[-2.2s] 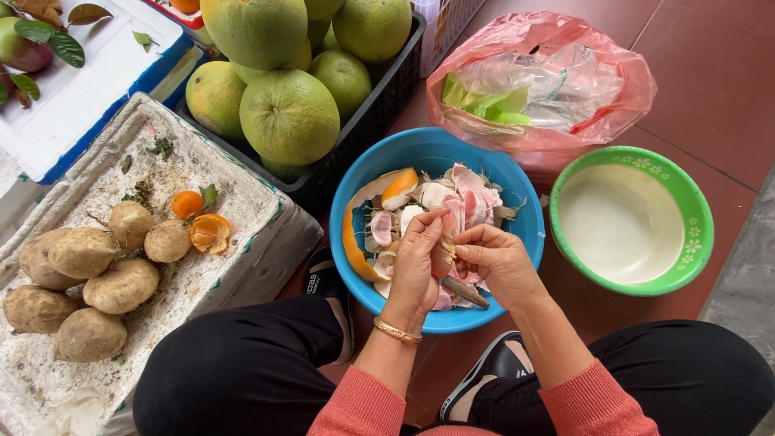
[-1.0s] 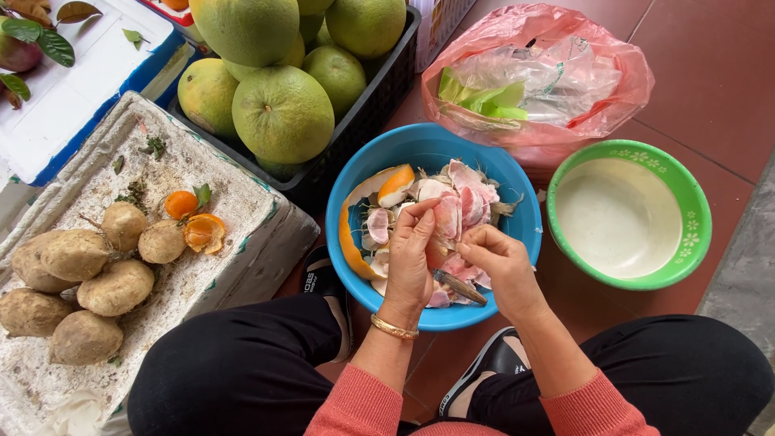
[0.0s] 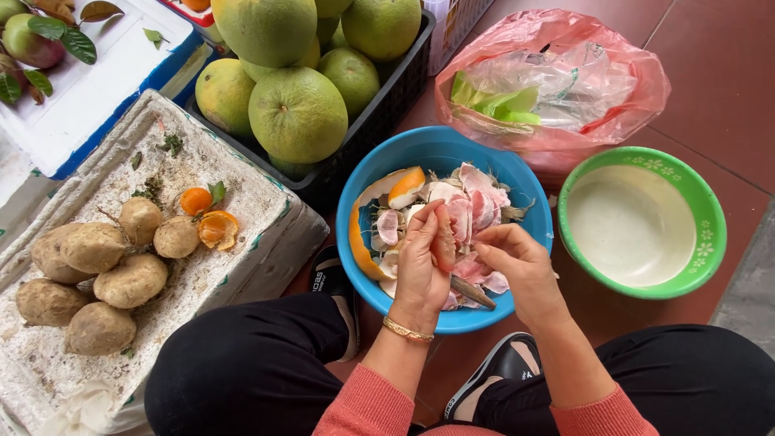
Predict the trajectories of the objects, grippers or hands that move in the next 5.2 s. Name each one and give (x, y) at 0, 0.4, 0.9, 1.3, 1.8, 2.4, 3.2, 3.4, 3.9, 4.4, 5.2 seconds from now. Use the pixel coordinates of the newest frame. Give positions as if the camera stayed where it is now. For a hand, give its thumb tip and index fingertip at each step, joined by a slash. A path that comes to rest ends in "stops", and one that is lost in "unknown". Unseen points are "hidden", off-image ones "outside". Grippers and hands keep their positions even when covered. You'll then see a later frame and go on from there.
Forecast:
small knife with wooden handle: (467, 291) (467, 291) (467, 291) (467, 291) (467, 291) (461, 283) (505, 265) (517, 275) (527, 371) (537, 373) (544, 372)
pink pomelo segment: (444, 236) (450, 239) (453, 241) (426, 251) (450, 237) (421, 228) (420, 226) (424, 228) (448, 243) (455, 245) (455, 242)
left hand: (429, 214)/(434, 202) (436, 212)/(441, 202) (441, 216)/(447, 204) (410, 218)/(416, 209) (431, 213)/(443, 203) (382, 202)/(420, 196) (395, 196)/(419, 195) (396, 198)/(423, 200) (418, 208)/(450, 219) (424, 213)/(464, 234) (426, 219)/(451, 229)
right hand: (481, 249)/(480, 237) (467, 257)/(464, 257) (474, 263)/(470, 261) (469, 258)/(473, 251) (460, 241)/(457, 238) (460, 271)/(468, 264) (514, 257)/(491, 243) (528, 262)/(509, 249) (499, 327)/(491, 277) (491, 340)/(489, 287) (474, 322)/(475, 269)

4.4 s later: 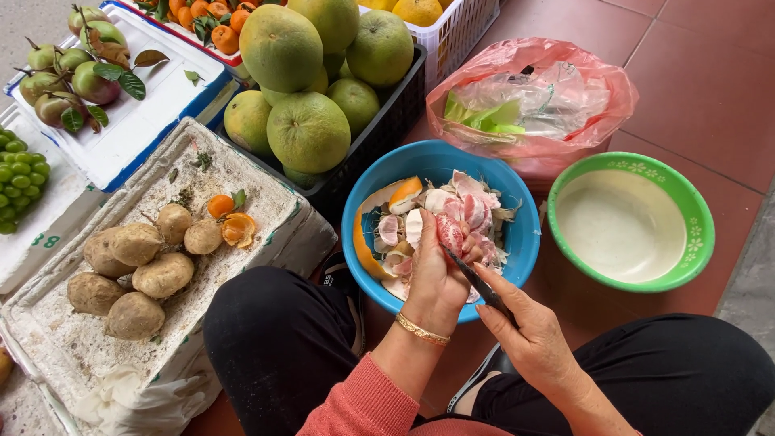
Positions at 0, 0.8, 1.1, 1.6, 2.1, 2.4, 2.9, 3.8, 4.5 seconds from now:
small knife with wooden handle: (481, 286) (462, 256) (455, 251) (533, 229) (475, 268) (501, 256) (531, 251) (590, 266) (525, 254)
pink pomelo segment: (449, 236) (446, 229) (446, 230) (447, 236) (438, 228) (447, 232) (451, 231) (467, 242) (460, 242)
left hand: (420, 209)/(457, 226) (419, 210)/(442, 219) (421, 213)/(440, 214) (426, 210)/(438, 207) (408, 216)/(422, 201) (419, 221)/(431, 202) (423, 223)/(431, 206) (438, 223)/(455, 206) (438, 239)/(445, 212)
right hand: (482, 316)/(478, 269) (462, 294)/(461, 248) (464, 288)/(462, 249) (557, 243)/(536, 214) (473, 304)/(477, 248) (475, 298)/(478, 244) (482, 294)/(478, 245) (549, 274)/(534, 238) (490, 297)/(482, 248)

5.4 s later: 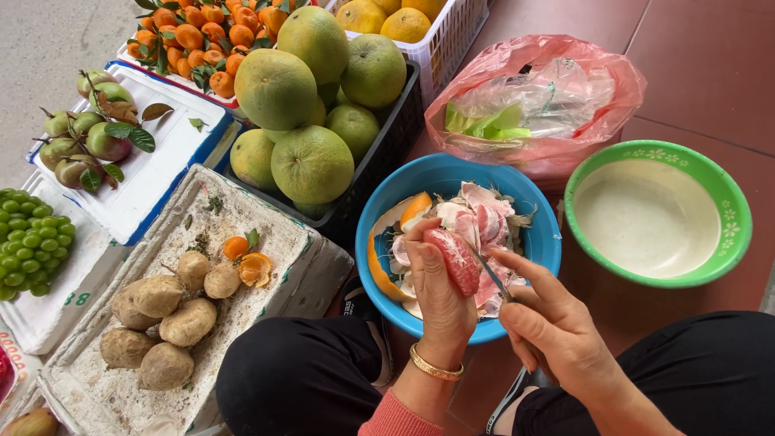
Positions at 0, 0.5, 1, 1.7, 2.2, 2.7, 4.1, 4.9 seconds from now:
small knife with wooden handle: (503, 289) (492, 295) (491, 286) (495, 289) (512, 276) (583, 303) (478, 302) (478, 302)
pink pomelo segment: (454, 259) (451, 254) (454, 259) (457, 257) (482, 269) (502, 277) (467, 260) outside
left hand: (421, 250)/(438, 223) (428, 252)/(438, 223) (441, 257)/(443, 229) (441, 258)/(444, 229) (469, 256)/(471, 233) (490, 262)/(499, 244) (446, 234)/(474, 221) (553, 255)/(555, 220)
right hand: (508, 310)/(493, 252) (497, 325)/(488, 266) (496, 319)/(485, 262) (495, 320)/(488, 261) (524, 312)/(503, 269) (570, 280)/(541, 244) (503, 248)/(497, 228) outside

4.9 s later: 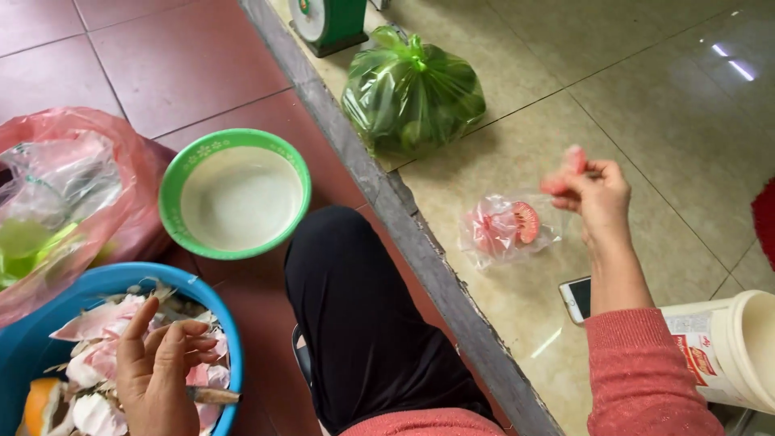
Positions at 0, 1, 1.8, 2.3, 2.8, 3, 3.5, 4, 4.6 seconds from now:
small knife with wooden handle: (208, 395) (208, 395) (211, 355) (168, 356) outside outside outside outside outside
pink pomelo segment with membrane: hidden hidden (162, 360) (88, 425) outside outside outside outside outside
left hand: (172, 334)/(154, 304) outside (182, 349)/(153, 365) (60, 426)/(67, 422) outside outside outside outside outside
right hand: (567, 175)/(574, 165) (362, 183)/(356, 177) (248, 361)/(233, 343) (204, 351)/(182, 338) outside outside outside outside outside/(109, 425)

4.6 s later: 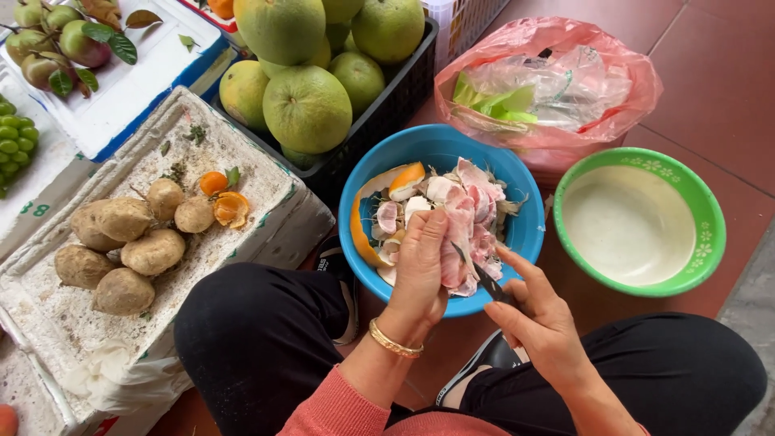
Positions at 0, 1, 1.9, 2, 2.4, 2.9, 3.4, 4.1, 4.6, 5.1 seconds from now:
small knife with wooden handle: (489, 283) (499, 259) (506, 250) (505, 247) hidden hidden hidden hidden hidden hidden
pink pomelo segment with membrane: (457, 246) (471, 258) (449, 256) (446, 266) (440, 259) (448, 254) (455, 256) (466, 241) (451, 241) (446, 240)
left hand: (439, 216)/(445, 224) (463, 227)/(473, 215) (453, 235)/(461, 236) (459, 245)/(466, 243) (439, 224)/(456, 236) (439, 218)/(448, 231) (445, 225)/(456, 234) (471, 240)/(475, 217) (439, 226)/(455, 213) (427, 226)/(433, 208)
right hand: (490, 310)/(497, 248) (503, 285)/(494, 238) (518, 249)/(494, 213) (511, 239)/(491, 205) (461, 229)/(453, 223) (462, 246)/(460, 239) (470, 247)/(466, 240) (476, 248)/(468, 252) (478, 256)/(471, 263) (451, 266)/(450, 270)

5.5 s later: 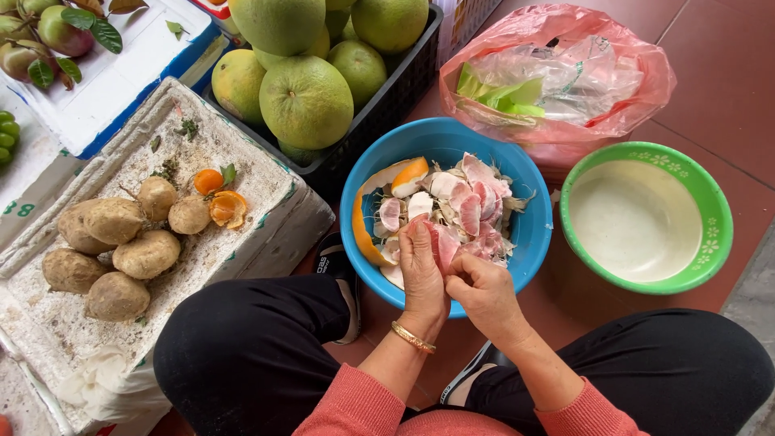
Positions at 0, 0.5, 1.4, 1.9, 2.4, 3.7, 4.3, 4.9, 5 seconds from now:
pink pomelo segment with membrane: (443, 247) (446, 248) (434, 237) (444, 231) (456, 237) (457, 244) (459, 246) stops
left hand: (417, 223)/(425, 218) (433, 223)/(440, 215) (426, 224)/(411, 220) (425, 225)/(417, 225) (447, 234)/(444, 225) (473, 247)/(460, 217) (472, 250)/(462, 214) stops
right hand: (450, 280)/(446, 282) (472, 256)/(473, 219) (477, 251)/(477, 214) (462, 243)/(462, 230) (471, 232)/(466, 228) (478, 235)/(474, 238) (485, 236)/(475, 244) stops

